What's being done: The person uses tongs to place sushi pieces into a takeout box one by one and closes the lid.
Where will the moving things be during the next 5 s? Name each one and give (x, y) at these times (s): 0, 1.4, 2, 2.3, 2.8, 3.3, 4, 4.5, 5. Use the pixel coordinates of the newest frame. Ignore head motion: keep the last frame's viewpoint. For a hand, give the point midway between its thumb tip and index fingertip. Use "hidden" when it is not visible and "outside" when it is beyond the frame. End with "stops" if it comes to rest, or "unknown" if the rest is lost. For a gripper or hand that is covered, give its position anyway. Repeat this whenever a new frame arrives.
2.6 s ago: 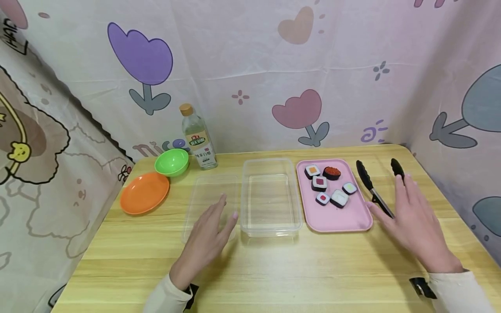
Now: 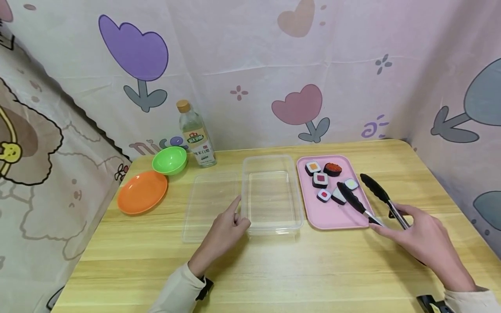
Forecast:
black-tipped metal tongs: (386, 216) (375, 219) (378, 211) (372, 199) (349, 182) (317, 177) (289, 180) (281, 182) (280, 182)
white-topped square sushi roll: (338, 197) (341, 194) (342, 182) (335, 172) (310, 161) (279, 162) (258, 176) (255, 180) (256, 183)
right hand: (383, 218) (375, 226) (377, 215) (371, 203) (344, 185) (308, 180) (284, 186) (277, 187) (277, 187)

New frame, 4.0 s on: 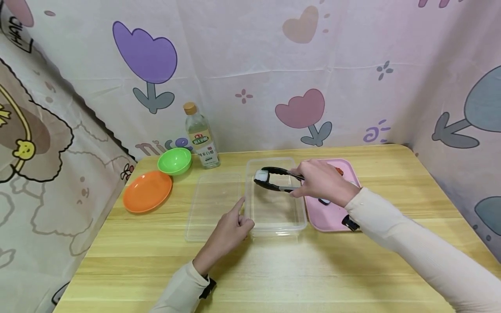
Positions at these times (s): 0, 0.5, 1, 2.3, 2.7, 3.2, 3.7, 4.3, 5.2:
black-tipped metal tongs: (291, 181) (284, 183) (283, 183) (347, 197) (359, 213) (361, 217) (360, 217) (363, 215) (352, 196)
small sushi roll with pink center: (324, 202) (324, 202) (324, 202) (324, 202) (324, 202) (324, 202) (326, 198) (328, 193) (317, 176)
right hand: (286, 187) (280, 188) (279, 188) (345, 199) (358, 215) (359, 222) (358, 222) (362, 218) (352, 200)

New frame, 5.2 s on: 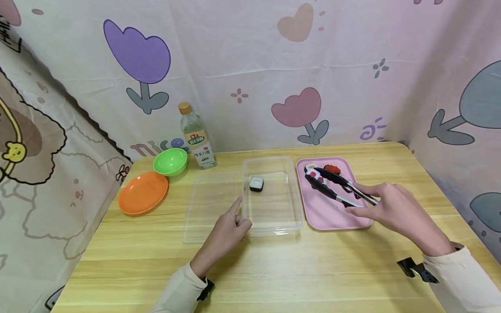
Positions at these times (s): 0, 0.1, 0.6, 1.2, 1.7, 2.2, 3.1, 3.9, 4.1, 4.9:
black-tipped metal tongs: (349, 195) (344, 192) (322, 185) (302, 183) (296, 180) (296, 180) (326, 171) (373, 194) stops
small sushi roll with pink center: (314, 176) (309, 173) (288, 172) (273, 177) (271, 179) (273, 185) stops
right hand: (349, 199) (345, 196) (322, 193) (301, 192) (298, 192) (300, 190) (324, 176) (372, 198) (373, 200) (374, 201)

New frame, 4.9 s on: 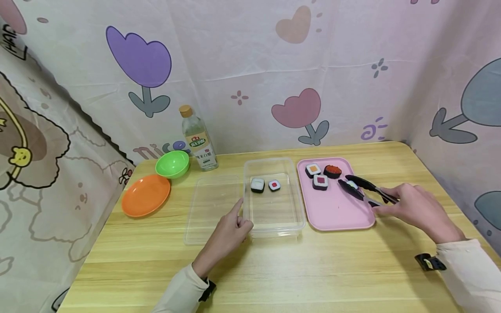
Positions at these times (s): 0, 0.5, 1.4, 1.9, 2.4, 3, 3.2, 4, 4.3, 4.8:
black-tipped metal tongs: (376, 196) (376, 195) (367, 178) (333, 173) (305, 179) (284, 190) (283, 193) (282, 196) (287, 194) (318, 182)
small sushi roll with pale green center: (352, 185) (352, 184) (341, 167) (307, 164) (280, 174) (264, 188) (263, 192) (261, 201) stops
right hand: (375, 201) (375, 199) (365, 182) (330, 177) (303, 185) (284, 195) (281, 199) (282, 203) (287, 200) (317, 189)

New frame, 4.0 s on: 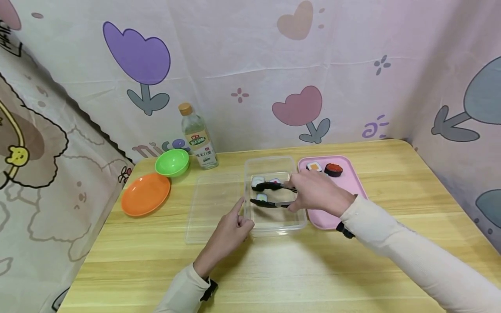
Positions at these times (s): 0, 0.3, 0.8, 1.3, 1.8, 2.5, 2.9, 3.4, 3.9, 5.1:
black-tipped metal tongs: (283, 196) (288, 193) (319, 182) (345, 184) (348, 189) (348, 194) (350, 191) (352, 185) (344, 182) (312, 192)
large sushi roll with dark red center: (321, 181) (321, 181) (321, 181) (321, 181) (321, 181) (322, 180) (324, 179) (324, 171) (314, 167) (284, 187)
right hand: (283, 203) (288, 199) (318, 188) (345, 189) (351, 195) (350, 200) (352, 198) (351, 190) (343, 187) (310, 198)

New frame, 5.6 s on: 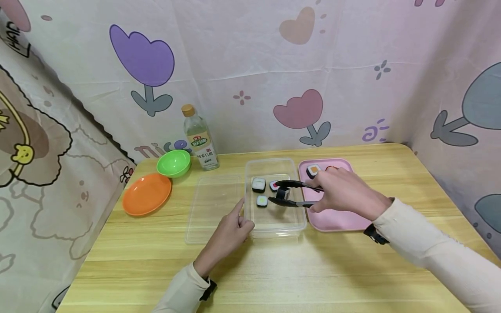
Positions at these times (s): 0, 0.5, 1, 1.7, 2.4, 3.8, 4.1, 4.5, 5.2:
black-tipped metal tongs: (305, 195) (299, 196) (298, 191) (298, 192) (301, 189) (360, 174) (362, 179) (362, 184) (365, 184)
right hand: (306, 201) (301, 206) (300, 199) (301, 200) (304, 198) (357, 178) (360, 182) (361, 188) (363, 186)

